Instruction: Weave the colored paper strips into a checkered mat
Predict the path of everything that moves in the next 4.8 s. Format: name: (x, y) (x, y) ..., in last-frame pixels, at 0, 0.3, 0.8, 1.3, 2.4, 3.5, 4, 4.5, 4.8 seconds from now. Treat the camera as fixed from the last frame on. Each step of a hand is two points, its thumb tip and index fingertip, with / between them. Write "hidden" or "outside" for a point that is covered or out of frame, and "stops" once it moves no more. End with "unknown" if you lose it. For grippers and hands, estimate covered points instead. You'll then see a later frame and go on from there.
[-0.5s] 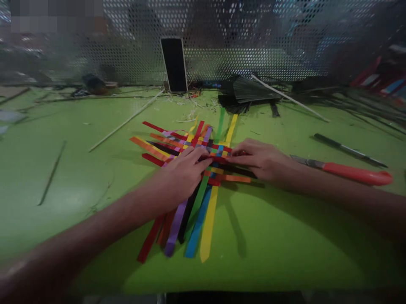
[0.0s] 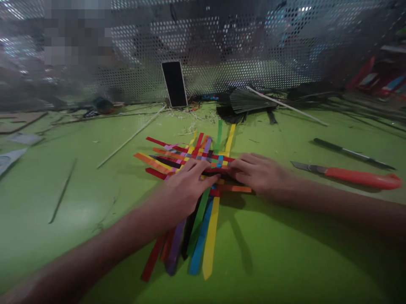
left hand: (201, 183)/(219, 179) (203, 183)/(211, 180) (200, 180)/(212, 173) (201, 181)/(209, 177) (205, 182)/(216, 177) (205, 181)/(218, 176) (203, 180)/(211, 177) (202, 180)/(210, 178) (204, 187)/(209, 185)
right hand: (234, 179)/(230, 175) (230, 180)/(229, 178) (237, 177)/(223, 176) (236, 176)/(223, 177) (224, 182)/(220, 179) (240, 176)/(221, 173) (239, 174)/(215, 162) (225, 167)/(223, 172) (231, 166)/(222, 171)

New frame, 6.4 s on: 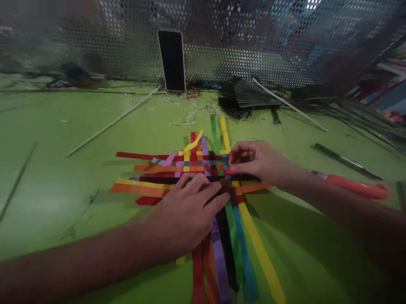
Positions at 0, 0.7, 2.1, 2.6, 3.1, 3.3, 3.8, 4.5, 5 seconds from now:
left hand: (212, 206)/(229, 194) (213, 206)/(228, 194) (213, 206)/(229, 194) (208, 180)/(214, 174) (208, 176)/(207, 178) (212, 181)/(212, 174) (207, 172)/(214, 169) (203, 174)/(206, 170) (202, 171)/(205, 167)
right hand: (229, 171)/(230, 164) (227, 172)/(229, 168) (229, 173)/(227, 172) (226, 170)/(223, 167) (242, 166)/(232, 170) (246, 171)/(229, 176) (248, 173)/(227, 168) (244, 171)/(225, 169) (243, 174)/(225, 175)

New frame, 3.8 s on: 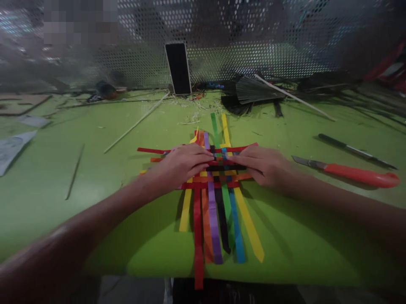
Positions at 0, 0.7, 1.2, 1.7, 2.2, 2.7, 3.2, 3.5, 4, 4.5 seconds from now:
right hand: (243, 162)/(225, 159) (241, 162)/(225, 161) (240, 165)/(225, 166) (221, 154)/(213, 158) (212, 161)/(207, 163) (210, 159)/(217, 165) (213, 160)/(213, 164) (214, 161)/(212, 164) (216, 161)/(213, 165) (211, 162)/(212, 166)

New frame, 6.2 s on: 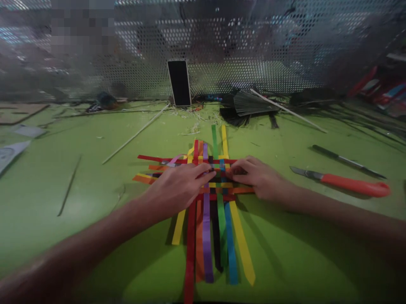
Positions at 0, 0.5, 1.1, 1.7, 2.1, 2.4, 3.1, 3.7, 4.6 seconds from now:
woven mat of colored paper strips: (202, 177) (202, 177) (202, 176) (196, 179) (194, 181) stops
left hand: (199, 180)/(212, 174) (200, 180)/(211, 173) (202, 183)/(210, 175) (204, 185)/(214, 181) (204, 187)/(212, 184) (203, 184)/(211, 183) (201, 184)/(210, 186) (157, 198)/(169, 194) (204, 186)/(210, 179)
right hand: (240, 179)/(225, 179) (245, 179)/(224, 173) (255, 166)/(239, 164) (248, 170)/(239, 166) (242, 165)/(234, 166) (235, 168)/(232, 169) (237, 165)/(234, 170) (236, 167)/(235, 170) (212, 165)/(209, 169)

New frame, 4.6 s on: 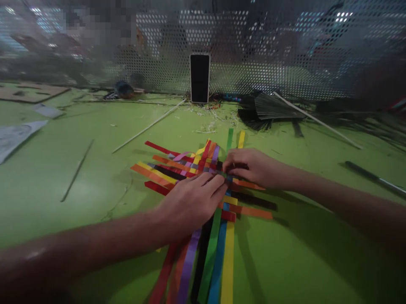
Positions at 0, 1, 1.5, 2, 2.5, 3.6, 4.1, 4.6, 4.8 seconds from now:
left hand: (218, 193)/(224, 185) (216, 193)/(222, 187) (213, 190)/(224, 180) (214, 190)/(223, 181) (219, 192)/(228, 185) (228, 201)/(234, 187) (227, 198)/(227, 191) (227, 198)/(232, 186) (225, 198)/(230, 189)
right hand: (228, 170)/(224, 174) (248, 179)/(231, 182) (249, 182)/(232, 179) (247, 184)/(230, 182) (251, 185)/(234, 180) unknown

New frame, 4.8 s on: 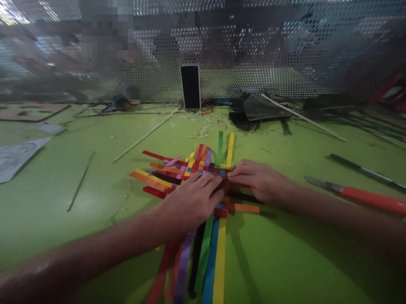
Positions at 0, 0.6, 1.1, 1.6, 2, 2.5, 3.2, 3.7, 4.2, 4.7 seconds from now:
left hand: (218, 196)/(224, 188) (216, 198)/(226, 186) (215, 200)/(222, 194) (216, 199)/(220, 195) (211, 198)/(216, 196) (212, 197)/(217, 194) (210, 196)/(218, 191) (210, 196)/(215, 193) (208, 195)/(211, 195) (211, 194)/(210, 194)
right hand: (238, 179)/(225, 184) (243, 172)/(228, 179) (225, 171)/(224, 172) (222, 173)/(229, 176) (222, 174)/(226, 177) (223, 175)/(225, 177) (222, 174)/(225, 178) (220, 174)/(224, 179) (221, 174)/(220, 173) (220, 175)/(220, 173)

